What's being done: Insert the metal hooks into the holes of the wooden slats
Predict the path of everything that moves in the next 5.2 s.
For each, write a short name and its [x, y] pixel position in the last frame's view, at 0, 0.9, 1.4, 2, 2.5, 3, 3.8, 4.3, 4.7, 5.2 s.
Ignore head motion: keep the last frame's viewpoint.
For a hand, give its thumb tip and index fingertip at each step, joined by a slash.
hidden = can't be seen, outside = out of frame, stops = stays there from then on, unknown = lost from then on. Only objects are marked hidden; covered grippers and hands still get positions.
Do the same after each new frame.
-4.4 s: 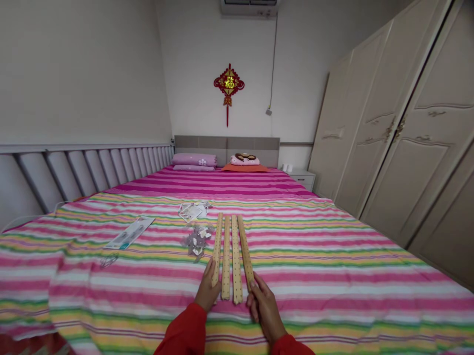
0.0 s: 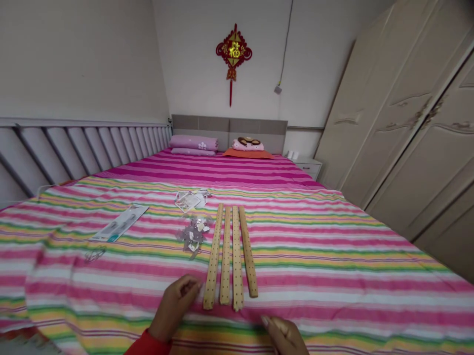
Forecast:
metal hook with white pad: hidden hidden [189, 241] [183, 235] [190, 242] [175, 240] [233, 275] [248, 295] [252, 296] [254, 285]
metal hook with clear pad: hidden hidden hidden hidden [197, 253] [197, 256] [190, 266] stops
left hand: [203, 281]/[200, 291] [190, 250]/[194, 246] [190, 244]/[186, 243] [184, 240]/[183, 236] [189, 247]/[190, 242] [175, 247]/[173, 243] [237, 281]/[234, 272] [249, 297]/[249, 287] [250, 294]/[249, 287] [252, 293]/[250, 289]

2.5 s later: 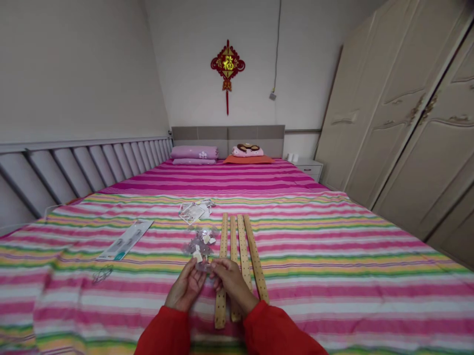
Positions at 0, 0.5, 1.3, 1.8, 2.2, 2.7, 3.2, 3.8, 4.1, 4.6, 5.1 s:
metal hook with white pad: [197, 255] [183, 255] [243, 290] [261, 310] [266, 312] [266, 299] [273, 307] [269, 291] [268, 294] stops
metal hook with clear pad: [205, 267] [205, 270] [198, 280] stops
left hand: [197, 261]/[198, 256] [183, 262]/[180, 258] [248, 296]/[245, 286] [262, 313]/[261, 302] [263, 309]/[262, 302] [265, 308]/[262, 303] [271, 308]/[275, 302] [263, 304]/[261, 290] [259, 306]/[261, 294] [263, 309]/[262, 293] [264, 310]/[261, 292]
right hand: [211, 261]/[212, 264] [203, 273]/[208, 274] [250, 284]/[247, 285] [266, 305]/[261, 299] [267, 314]/[264, 295] [266, 305]/[265, 292] [268, 309]/[268, 300] [274, 290]/[277, 298] [271, 295]/[274, 308] [279, 296]/[276, 304] [270, 290]/[273, 299]

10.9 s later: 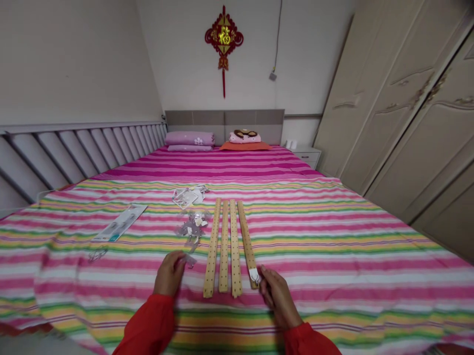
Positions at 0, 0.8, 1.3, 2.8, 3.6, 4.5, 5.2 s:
metal hook with white pad: hidden hidden [190, 237] [254, 253] stops
metal hook with clear pad: [189, 260] hidden hidden [173, 250] stops
left hand: [183, 260]/[184, 256] [198, 238]/[194, 240] [190, 241]/[186, 246] [256, 259]/[251, 251] [255, 252]/[255, 252] [251, 249]/[250, 250] [247, 250]/[250, 251]
right hand: [262, 264]/[263, 279] [262, 267]/[260, 276] [262, 267]/[261, 277] [259, 253]/[258, 250] [256, 249]/[255, 247] [252, 248]/[256, 256] [252, 248]/[257, 254]

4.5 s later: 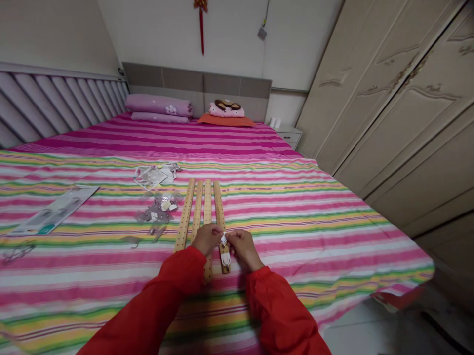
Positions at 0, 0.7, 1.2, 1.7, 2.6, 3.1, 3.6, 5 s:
metal hook with white pad: hidden hidden hidden hidden hidden hidden [156, 199] [224, 230]
left hand: [224, 234]/[223, 235] [221, 235]/[224, 236] [221, 232]/[224, 235] [216, 245]/[227, 236] [215, 252]/[225, 235] unknown

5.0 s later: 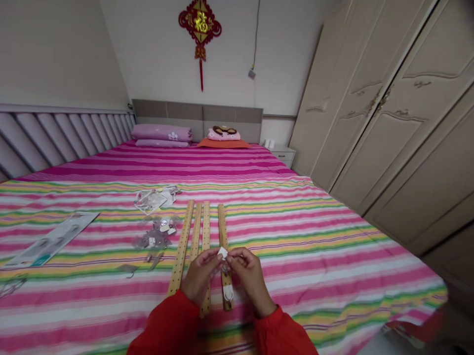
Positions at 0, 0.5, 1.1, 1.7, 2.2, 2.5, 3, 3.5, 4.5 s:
wooden slat with holes: [224, 242] [224, 242] [224, 242] [224, 242] [224, 242] [224, 244] [224, 244] [224, 247] [226, 263]
metal hook with white pad: [223, 253] [225, 247] [226, 248] [225, 249] [225, 250] [224, 248] [224, 249] [225, 250] [226, 266]
left hand: [224, 254]/[221, 250] [228, 245]/[223, 243] [223, 245]/[223, 245] [222, 245]/[222, 245] [222, 245]/[222, 246] [221, 245]/[228, 247] [230, 247]/[229, 254] [230, 251]/[233, 258] [145, 244]/[150, 237]
right hand: [228, 256]/[231, 256] [227, 243]/[229, 247] [228, 244]/[231, 248] [228, 243]/[232, 247] [227, 245]/[231, 248] [228, 241]/[233, 249] [229, 240]/[232, 250] [228, 241]/[232, 253] [227, 251]/[233, 262]

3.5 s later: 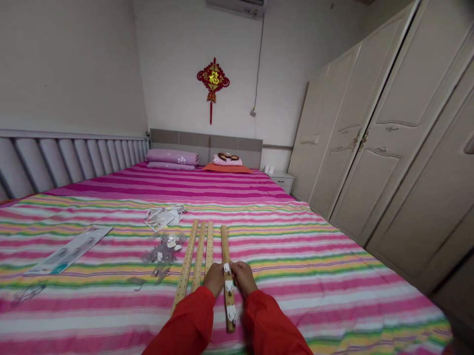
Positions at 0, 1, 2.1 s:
wooden slat with holes: [227, 265] [227, 281] [227, 282]
metal hook with white pad: [227, 268] [228, 283] [228, 283]
left hand: [232, 269]/[234, 277] [155, 258]/[160, 251] [162, 253]/[159, 253]
right hand: [230, 260]/[233, 271] [229, 269]/[234, 281] [230, 268]/[235, 280]

